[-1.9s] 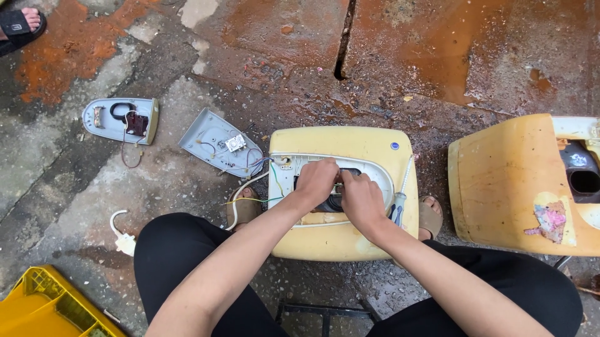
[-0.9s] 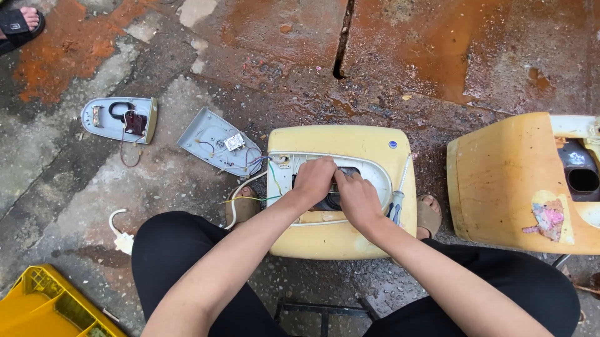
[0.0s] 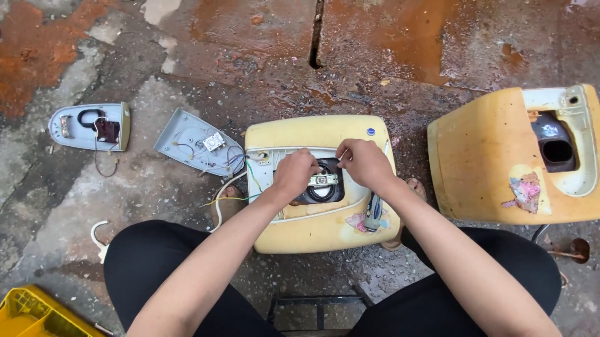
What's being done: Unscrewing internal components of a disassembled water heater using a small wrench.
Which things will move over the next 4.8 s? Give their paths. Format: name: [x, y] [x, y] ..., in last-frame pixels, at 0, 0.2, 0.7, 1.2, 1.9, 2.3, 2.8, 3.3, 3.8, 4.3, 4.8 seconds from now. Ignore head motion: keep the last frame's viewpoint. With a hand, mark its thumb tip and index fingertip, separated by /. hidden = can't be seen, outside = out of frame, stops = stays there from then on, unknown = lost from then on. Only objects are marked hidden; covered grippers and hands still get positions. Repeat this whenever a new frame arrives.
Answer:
left hand: [316, 169]/[314, 171] [315, 169]/[315, 170] [316, 168]/[316, 169] [307, 182]/[310, 169] [314, 172]/[315, 166] [315, 167]/[315, 166] [314, 166]/[312, 167] [315, 186]/[313, 169] [308, 185]/[314, 173] [309, 187]/[313, 173] [304, 183]/[309, 173]
right hand: [346, 164]/[340, 160] [341, 182]/[336, 175] [340, 184]/[336, 176] [341, 182]/[336, 173] [338, 165]/[337, 158] [333, 157]/[331, 157] [333, 179]/[330, 178] [335, 185]/[332, 175] [335, 184]/[332, 175] [332, 180]/[327, 178] [325, 175]/[328, 177]

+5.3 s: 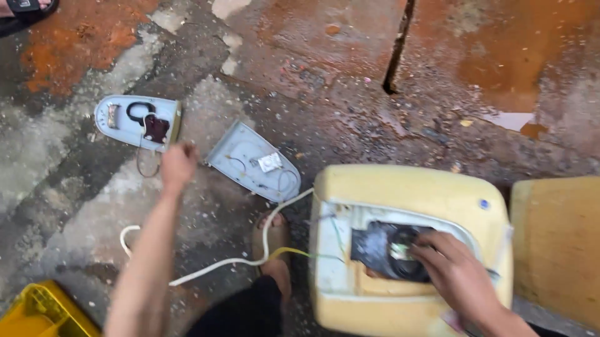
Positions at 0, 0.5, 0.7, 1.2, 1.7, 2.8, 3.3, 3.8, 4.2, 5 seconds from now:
small metal socket wrench: hidden [233, 183] [196, 181] [382, 150] [347, 168] [337, 167] [342, 169] [347, 172] [338, 165] [341, 177]
metal clamp bracket on black flange: [403, 251] [422, 291] [429, 306] [429, 306] [338, 186] [330, 186] [343, 190] [339, 191] [340, 189] [336, 185]
left hand: [197, 157]/[196, 151] [221, 211]/[218, 198] [182, 201]/[183, 193] [349, 191]/[352, 175] [336, 183]/[333, 181] [329, 154]/[336, 149] [344, 183]/[345, 181] [338, 188]/[341, 191] [330, 189]/[330, 164] [327, 192]/[325, 180]

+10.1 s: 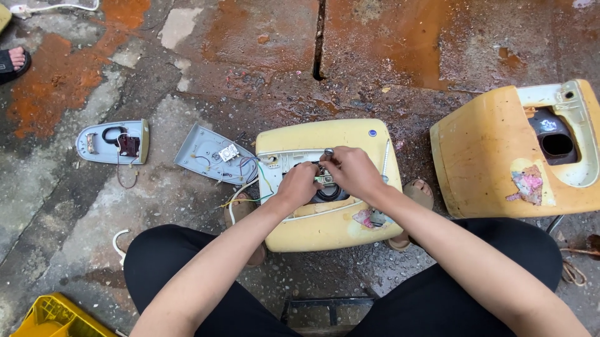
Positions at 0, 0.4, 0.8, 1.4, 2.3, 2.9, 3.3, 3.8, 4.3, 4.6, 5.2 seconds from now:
small metal socket wrench: [328, 157] [325, 170] [320, 179] [324, 162] [325, 170] [327, 163] [327, 167] [334, 173] [329, 169] [324, 168] [329, 163]
right hand: [329, 164]/[329, 169] [330, 176]/[329, 179] [328, 179]/[330, 182] [326, 169]/[329, 172] [328, 175]/[330, 177] [328, 170]/[330, 173] [329, 173]/[327, 175] [334, 180]/[329, 180] [331, 176]/[330, 177] [325, 173]/[328, 176] [331, 172]/[328, 172]

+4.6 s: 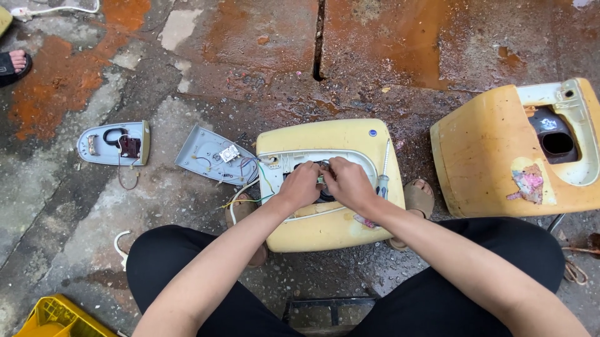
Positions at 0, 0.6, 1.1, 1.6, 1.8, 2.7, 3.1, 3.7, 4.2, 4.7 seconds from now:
small metal socket wrench: [325, 168] [330, 163] [324, 172] [322, 166] [332, 158] [320, 180] [319, 177] [323, 171] [340, 152] [329, 169]
right hand: [326, 173]/[329, 176] [332, 172]/[330, 172] [328, 178]/[326, 176] [327, 172]/[327, 171] [332, 168]/[330, 169] [331, 183]/[330, 187] [326, 179]/[328, 181] [327, 175]/[329, 175] [342, 162]/[347, 163] [344, 175]/[343, 181]

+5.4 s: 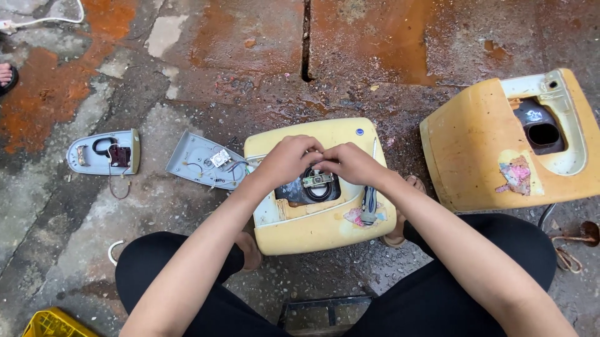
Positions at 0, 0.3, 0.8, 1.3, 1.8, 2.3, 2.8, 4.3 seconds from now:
small metal socket wrench: [317, 155] [315, 164] [320, 143] [326, 149] [315, 151] [304, 174] hidden [311, 182]
left hand: [319, 156]/[322, 150] [315, 170]/[314, 167] [314, 166]/[307, 182] [317, 171]/[315, 189] [301, 157]/[298, 174] [293, 172]/[292, 182] [311, 174]/[308, 180] [319, 179]/[318, 183]
right hand: [324, 165]/[325, 173] [327, 168]/[324, 172] [357, 128]/[353, 117] [354, 129]/[350, 118] [346, 157]/[342, 152] [340, 170]/[330, 169] [329, 178]/[325, 178] [319, 186]/[324, 180]

